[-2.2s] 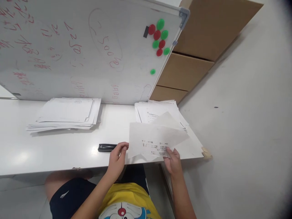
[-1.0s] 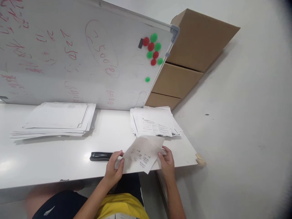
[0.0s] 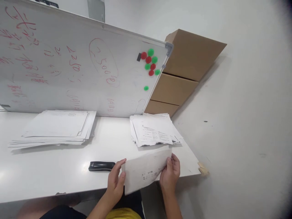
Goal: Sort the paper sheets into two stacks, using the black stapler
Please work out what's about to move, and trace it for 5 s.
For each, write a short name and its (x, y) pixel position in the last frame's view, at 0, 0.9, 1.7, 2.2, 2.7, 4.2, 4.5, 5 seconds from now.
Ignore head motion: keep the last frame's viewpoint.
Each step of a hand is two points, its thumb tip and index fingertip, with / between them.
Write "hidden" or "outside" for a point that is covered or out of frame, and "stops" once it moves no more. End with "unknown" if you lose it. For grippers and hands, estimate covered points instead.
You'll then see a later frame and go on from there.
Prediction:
paper sheets with dark text blocks: (147, 169) (146, 170) (133, 178) (133, 179) hidden (154, 133) stops
left hand: (124, 171)/(125, 161) (127, 175)/(125, 165) (108, 169)/(109, 161) (120, 152)/(120, 144) (92, 140)/(90, 132) (96, 160)/(94, 151) (97, 156)/(99, 150) (94, 157)/(97, 152)
right hand: (168, 159)/(169, 154) (161, 167)/(162, 167) (149, 173)/(149, 172) (148, 172)/(147, 172) unknown

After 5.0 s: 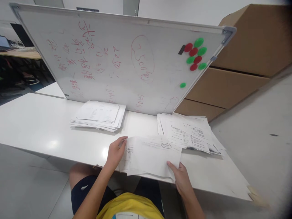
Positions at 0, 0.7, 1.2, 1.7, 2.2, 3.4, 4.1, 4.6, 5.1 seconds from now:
paper sheets with oval stamp: (146, 157) (135, 150) (128, 166) (156, 159) (156, 170) (159, 171) (159, 166) (189, 126) (192, 127)
single paper sheet with oval stamp: (156, 158) (157, 158) (190, 125) (194, 124) (194, 124) (194, 124) (194, 124) hidden hidden
paper sheet with faint print: hidden hidden hidden hidden hidden hidden hidden (100, 112) (133, 129)
left hand: (126, 141)/(128, 138) (118, 141)/(114, 132) (111, 158)/(109, 151) (135, 167)/(140, 164) (132, 173)/(133, 160) (138, 156)/(143, 147) (145, 138)/(143, 131) (109, 127)/(108, 121) (138, 150)/(142, 150)
right hand: (166, 161)/(166, 157) (172, 149)/(170, 142) (200, 129)/(212, 128) (166, 160)/(167, 142) (176, 170)/(177, 170) (173, 171)/(172, 166) (173, 168)/(171, 162) (202, 130)/(206, 126) (152, 139)/(145, 138)

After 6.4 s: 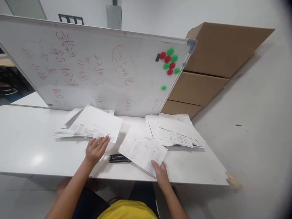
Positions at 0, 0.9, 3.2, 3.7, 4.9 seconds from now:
paper sheet with faint print: (143, 151) (148, 151) (145, 151) (145, 151) (150, 156)
bundle of printed paper sheets: (97, 124) (50, 101) (167, 112) (171, 128) (171, 128)
blank white paper sheet: hidden hidden hidden (89, 118) (133, 155)
left hand: (104, 141)/(109, 139) (35, 100)/(32, 102) (155, 116)/(154, 117) (128, 116)/(122, 107) (113, 148)/(111, 145)
right hand: (152, 160)/(151, 155) (155, 159)/(156, 153) (153, 157)/(151, 153) (155, 157)/(152, 155) (157, 167)/(150, 159)

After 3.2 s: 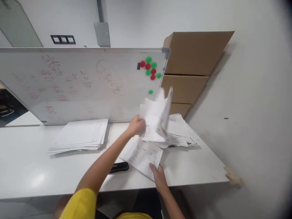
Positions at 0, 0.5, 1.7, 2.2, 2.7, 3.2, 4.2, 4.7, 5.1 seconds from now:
paper sheet with faint print: (142, 157) (142, 157) (145, 162) (138, 169) (143, 170) (155, 175) (153, 181) (151, 177) (152, 182)
bundle of printed paper sheets: (156, 117) (165, 131) stops
blank white paper sheet: hidden (82, 131) (125, 165) (136, 169) (142, 170) (155, 175) (153, 181) (151, 178) (152, 183)
left hand: (145, 122)/(144, 123) (121, 124)/(114, 116) (106, 159)/(105, 155) (108, 169)/(95, 159) (127, 178)/(125, 174) (124, 170)/(128, 161) (123, 168)/(126, 161) (135, 153)/(137, 150) (139, 155)/(140, 154)
right hand: (149, 163)/(148, 159) (151, 163)/(149, 161) (149, 174)/(144, 166) (151, 169)/(150, 166) (160, 173)/(159, 172) (168, 172)/(168, 170) (163, 176)/(162, 174) stops

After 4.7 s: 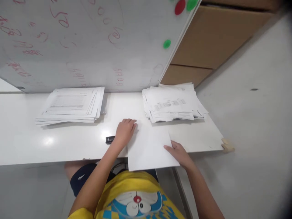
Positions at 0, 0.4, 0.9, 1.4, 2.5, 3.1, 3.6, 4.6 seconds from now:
paper sheet with faint print: (151, 147) (151, 151) (178, 130) (173, 104) hidden hidden hidden hidden
blank white paper sheet: (151, 147) (152, 151) (179, 129) (172, 102) stops
paper sheets with printed table: (69, 102) (69, 102) (69, 102) (69, 102) (102, 119) (102, 117) (109, 112) (99, 111)
left hand: (136, 126)/(137, 123) (139, 129)/(140, 127) (83, 144)/(88, 141) (88, 121)/(85, 113) (74, 127)/(71, 126) (70, 122)/(76, 125) (52, 117)/(53, 119) (67, 113)/(71, 119)
right hand: (165, 146)/(161, 143) (164, 146)/(161, 144) (194, 125)/(192, 123) (166, 109)/(183, 98) (117, 114)/(116, 111) (111, 110)/(111, 110) (118, 106)/(118, 104) (107, 100)/(106, 100)

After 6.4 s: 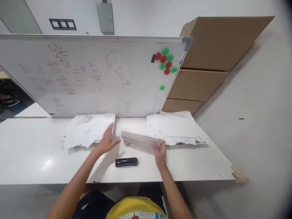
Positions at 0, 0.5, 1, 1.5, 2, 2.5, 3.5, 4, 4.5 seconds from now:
paper sheets with printed table: (141, 142) (141, 148) (163, 171) (160, 175) (158, 174) (176, 131) (172, 130) stops
paper slip with oval stamp: hidden hidden hidden hidden hidden (96, 129) (107, 140) (117, 144) (117, 132)
white paper slip with faint print: hidden hidden hidden hidden hidden hidden (82, 133) (83, 134) (80, 155)
left hand: (117, 135)/(112, 123) (126, 142)/(126, 138) (133, 164)/(134, 158) (133, 163)/(133, 158) (140, 150)/(140, 152) (88, 148)/(90, 145) (97, 152)/(96, 155) (70, 143)/(65, 143) (67, 175)/(65, 179)
right hand: (154, 141)/(156, 139) (158, 147)/(159, 146) (173, 159)/(175, 160) (171, 166)/(173, 166) (171, 163)/(172, 164) (187, 125)/(187, 124) (122, 134)/(122, 133) (130, 138)/(130, 135) (133, 131)/(134, 130)

